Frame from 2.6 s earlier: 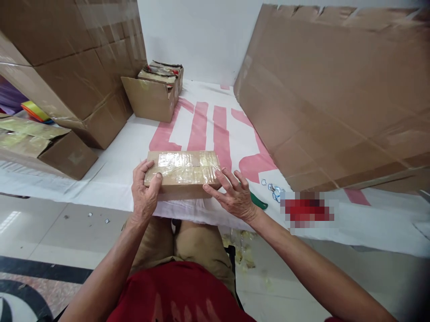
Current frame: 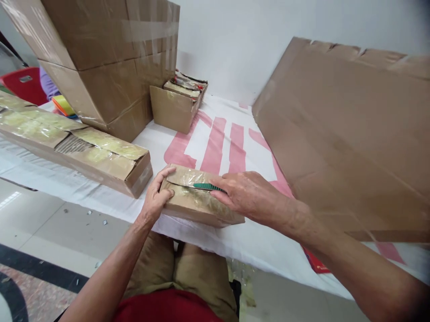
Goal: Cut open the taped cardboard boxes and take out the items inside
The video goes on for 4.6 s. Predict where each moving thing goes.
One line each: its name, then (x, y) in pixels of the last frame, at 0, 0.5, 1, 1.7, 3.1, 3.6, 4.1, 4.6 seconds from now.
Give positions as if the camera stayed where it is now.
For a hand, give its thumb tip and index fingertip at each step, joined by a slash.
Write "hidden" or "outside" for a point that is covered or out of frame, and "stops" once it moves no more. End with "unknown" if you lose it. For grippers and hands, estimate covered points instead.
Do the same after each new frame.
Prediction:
small cardboard box with yellowish tape: (200, 197) (204, 197) (205, 198) (207, 203) (201, 201) (205, 200) (214, 189) (241, 168)
green utility knife: (207, 187) (240, 201) (268, 214) (264, 222) stops
green and white carton: hidden hidden hidden hidden (193, 197) (202, 171) (306, 214) (293, 230)
left hand: (172, 192)/(176, 170) (171, 192)/(174, 171) (174, 188)/(167, 164) (173, 203)/(165, 201) (170, 210)/(166, 207) (173, 204)/(168, 198) (196, 201)/(185, 187) (207, 194)/(196, 176)

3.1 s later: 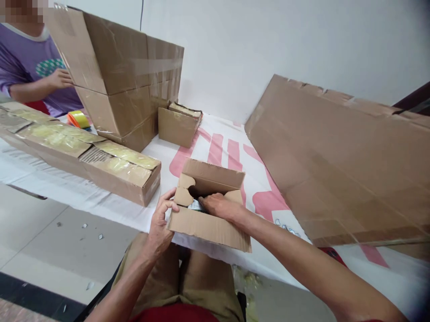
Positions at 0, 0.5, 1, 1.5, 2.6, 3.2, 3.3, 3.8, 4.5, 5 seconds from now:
small cardboard box with yellowish tape: (210, 206) (212, 205) (217, 196) (239, 179) stops
green and white carton: (197, 205) (209, 180) (303, 216) (302, 234) (255, 250) (186, 223) (178, 203) (173, 145) (175, 143) (177, 140)
left hand: (180, 215)/(176, 213) (182, 211)/(177, 205) (201, 208)/(190, 196) (212, 201)/(201, 185) (215, 254)/(202, 199) (169, 214)/(164, 191) (162, 200)/(160, 174) (158, 147)/(161, 137) (166, 144)/(164, 140) (172, 143)/(169, 142)
right hand: (207, 203)/(201, 205) (216, 189)/(212, 175) (307, 207)/(288, 205) (301, 223)/(279, 226) (272, 257)/(274, 211) (205, 221)/(203, 202) (195, 210)/(195, 190) (181, 156)/(187, 143) (180, 149)/(183, 142) (176, 153)/(182, 141)

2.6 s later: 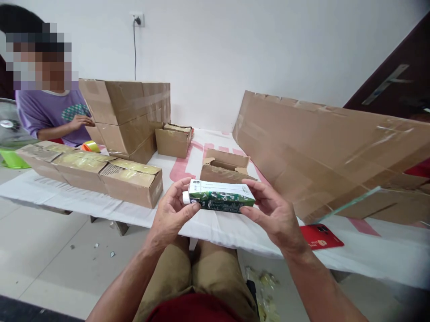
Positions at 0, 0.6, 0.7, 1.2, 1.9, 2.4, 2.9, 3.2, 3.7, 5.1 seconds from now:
small cardboard box with yellowish tape: (226, 170) (226, 170) (226, 170) (226, 170) (226, 170) (226, 170) (226, 170) (226, 170) (213, 162) (170, 153)
green and white carton: (220, 195) (183, 198) (177, 187) (170, 154) (172, 156) (174, 153) (179, 151) (179, 151) (179, 151) hidden
left hand: (199, 203)/(192, 181) (172, 196)/(166, 186) (166, 188)/(162, 174) (159, 158)/(160, 151) (165, 158)/(163, 156) (170, 156)/(167, 156) (188, 169)/(185, 165) (204, 179)/(195, 168) (198, 163)/(197, 160) (175, 158)/(173, 157)
right hand: (237, 205)/(240, 182) (198, 200)/(197, 191) (190, 194)/(190, 184) (177, 163)/(181, 153) (177, 161)/(178, 154) (174, 165)/(178, 154) (175, 194)/(171, 189) (256, 201)/(248, 200) (222, 173)/(225, 167) (181, 171)/(182, 164)

